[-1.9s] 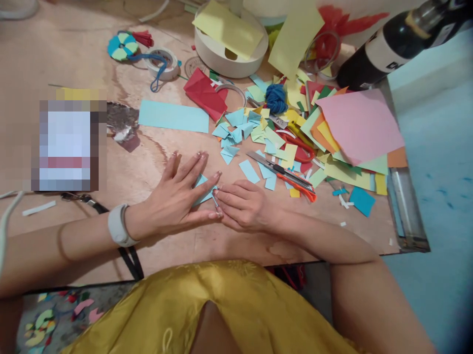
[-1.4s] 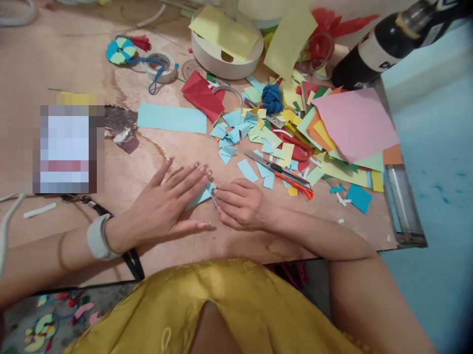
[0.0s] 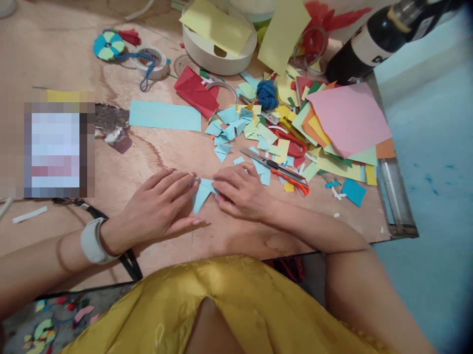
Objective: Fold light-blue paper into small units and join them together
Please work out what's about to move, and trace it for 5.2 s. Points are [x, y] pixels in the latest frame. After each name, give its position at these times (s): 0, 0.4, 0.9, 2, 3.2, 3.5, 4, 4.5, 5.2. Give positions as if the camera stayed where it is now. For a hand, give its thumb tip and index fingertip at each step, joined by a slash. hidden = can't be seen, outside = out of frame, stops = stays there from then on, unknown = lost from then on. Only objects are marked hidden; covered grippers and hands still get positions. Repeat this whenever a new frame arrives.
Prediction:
folded light-blue paper piece: [203, 193] [210, 178] [209, 178] [208, 177] [208, 177] [208, 176] [210, 177] [206, 176] [200, 183]
left hand: [201, 222]/[205, 184] [200, 219]/[210, 185] [201, 225]/[207, 186] [207, 236]/[208, 191] [196, 228]/[206, 188] [198, 233]/[207, 190] [200, 229]/[207, 191] [199, 228]/[205, 192] [182, 233]/[201, 195]
right hand: [217, 192]/[212, 186] [218, 205]/[205, 193] [217, 190]/[206, 188] [212, 175]/[219, 178] [212, 175]/[217, 176] [212, 174]/[216, 175] [219, 170]/[220, 170] [207, 219]/[198, 180] [208, 218]/[198, 179]

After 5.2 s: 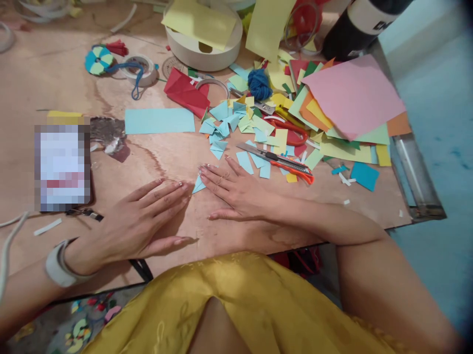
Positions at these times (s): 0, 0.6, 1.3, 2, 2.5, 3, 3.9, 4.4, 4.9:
folded light-blue paper piece: [200, 183] [208, 175] [208, 176] [208, 175] [204, 178] [202, 189] [199, 185] stops
left hand: [186, 233]/[199, 195] [198, 234]/[206, 190] [199, 232]/[206, 190] [198, 232]/[206, 189] [195, 213]/[199, 179] [186, 189]/[203, 188] [192, 216]/[206, 198] [192, 216]/[206, 204] [195, 218]/[206, 203]
right hand: [211, 217]/[196, 179] [209, 189]/[200, 157] [212, 184]/[200, 150] [223, 171]/[210, 155] [207, 179]/[215, 171] [212, 190]/[206, 190] [204, 188]/[208, 189] [204, 186]/[207, 183] [210, 183]/[204, 175]

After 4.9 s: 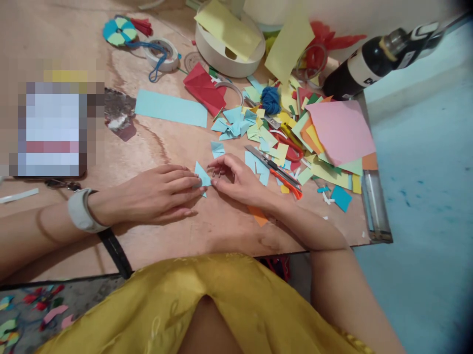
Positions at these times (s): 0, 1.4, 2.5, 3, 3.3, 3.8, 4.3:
folded light-blue paper piece: [202, 177] [202, 182] [207, 195] [208, 197] [207, 196] [206, 182] [206, 184]
left hand: [193, 211]/[206, 197] [192, 196]/[199, 182] [198, 212]/[206, 206] [194, 216]/[204, 214] [196, 214]/[207, 210] [198, 200]/[209, 189] [198, 200]/[207, 185]
right hand: [213, 179]/[209, 170] [207, 190]/[207, 179] [204, 185]/[203, 176] [205, 182]/[206, 182] [208, 190]/[210, 187] [214, 174]/[210, 179] [216, 190]/[209, 184]

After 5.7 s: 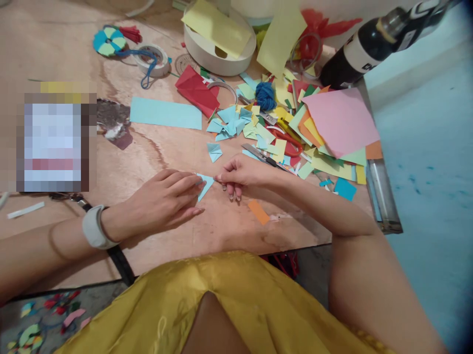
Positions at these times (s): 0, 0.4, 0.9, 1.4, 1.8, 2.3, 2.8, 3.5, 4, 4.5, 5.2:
folded light-blue paper piece: [205, 185] [205, 181] [193, 175] [192, 167] [194, 183] [190, 173] [196, 170] [201, 169] [200, 167] [198, 172] [199, 165]
left hand: [201, 210]/[204, 193] [191, 194]/[209, 191] [178, 173]/[189, 170] [192, 184]/[193, 141] [190, 186]/[203, 154] [189, 168]/[195, 150] [204, 160]/[205, 171] [205, 167]/[202, 186] [206, 163]/[200, 183] [201, 163]/[202, 178] [200, 167]/[208, 165]
right hand: [211, 182]/[225, 187] [221, 177]/[225, 181] [199, 181]/[200, 169] [196, 175]/[202, 177] [198, 176]/[209, 175] [191, 189]/[198, 192] [202, 195]/[199, 179] [196, 185]/[193, 188] [197, 179]/[194, 184] [203, 199]/[198, 181] [201, 179]/[200, 178]

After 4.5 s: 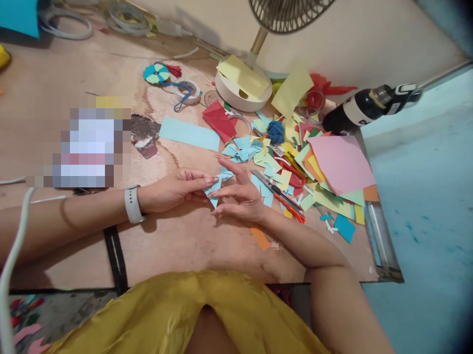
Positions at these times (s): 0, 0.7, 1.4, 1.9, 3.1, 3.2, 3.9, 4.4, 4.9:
left hand: [220, 183]/[216, 195] [218, 185]/[223, 184] [213, 179]/[221, 181] [216, 183]/[222, 186] [212, 179]/[210, 184] [211, 180]/[210, 183] [218, 182]/[208, 200] [220, 191]/[203, 205] [217, 188]/[200, 203]
right hand: [213, 215]/[211, 197] [216, 196]/[214, 195] [218, 185]/[220, 187] [217, 186]/[221, 189] [216, 186]/[223, 181] [214, 188]/[220, 183] [213, 198]/[222, 195] [214, 194]/[218, 203] [214, 198]/[211, 203]

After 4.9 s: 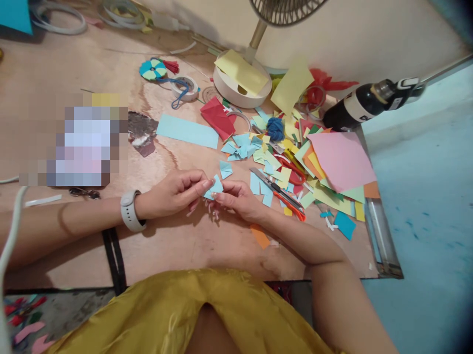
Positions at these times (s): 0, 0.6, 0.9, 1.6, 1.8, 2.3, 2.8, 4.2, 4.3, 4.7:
folded light-blue paper piece: [214, 188] [214, 184] [214, 183] [215, 181] [214, 180] [211, 182] [209, 180] [213, 206] stops
left hand: [215, 186]/[199, 201] [213, 183]/[200, 200] [211, 180]/[200, 198] [219, 188]/[218, 197] [219, 190]/[218, 197] [215, 185]/[217, 193] [215, 184]/[219, 191] [214, 204]/[201, 219] [212, 203]/[203, 215] [212, 199]/[198, 217]
right hand: [212, 196]/[210, 201] [211, 196]/[212, 201] [212, 193]/[216, 200] [219, 182]/[218, 182] [217, 183]/[217, 183] [221, 188]/[214, 181] [215, 199]/[209, 190] [215, 211]/[214, 222] [216, 209]/[215, 221] [218, 208]/[219, 221]

